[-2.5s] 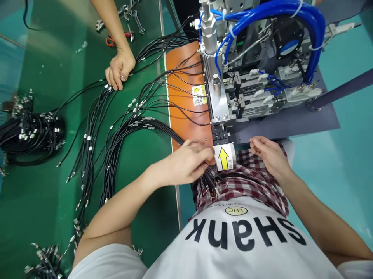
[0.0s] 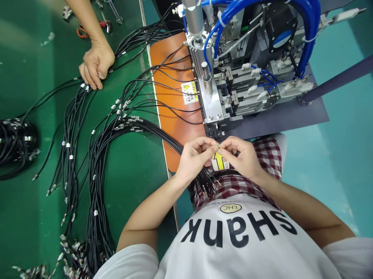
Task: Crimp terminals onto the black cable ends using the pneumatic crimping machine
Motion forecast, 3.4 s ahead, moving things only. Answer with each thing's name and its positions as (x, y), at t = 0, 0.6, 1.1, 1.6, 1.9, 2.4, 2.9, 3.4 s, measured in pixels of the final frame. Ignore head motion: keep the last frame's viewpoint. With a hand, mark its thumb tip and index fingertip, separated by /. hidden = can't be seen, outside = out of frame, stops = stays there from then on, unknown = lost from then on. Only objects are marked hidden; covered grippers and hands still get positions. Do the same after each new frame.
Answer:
black cable with white label: (153, 126) (152, 126) (159, 125) (166, 120) stops
left hand: (221, 148)/(217, 147) (223, 150)/(220, 149) (215, 144)/(218, 142) (210, 134)/(216, 132) stops
right hand: (219, 150)/(221, 152) (224, 148)/(223, 147) (228, 137)/(230, 140) (224, 127)/(226, 131) (224, 127)/(226, 132) (224, 127)/(226, 132) (224, 128)/(228, 132) (224, 135)/(224, 138)

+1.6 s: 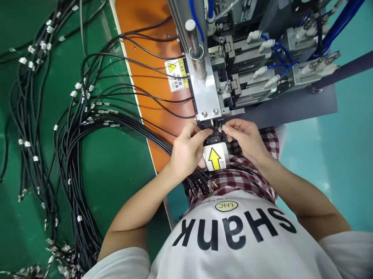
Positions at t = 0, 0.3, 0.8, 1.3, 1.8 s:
right hand: (222, 126)/(224, 131) (222, 126)/(224, 131) (222, 126)/(225, 131) (222, 127)/(226, 131) (222, 136)/(221, 137)

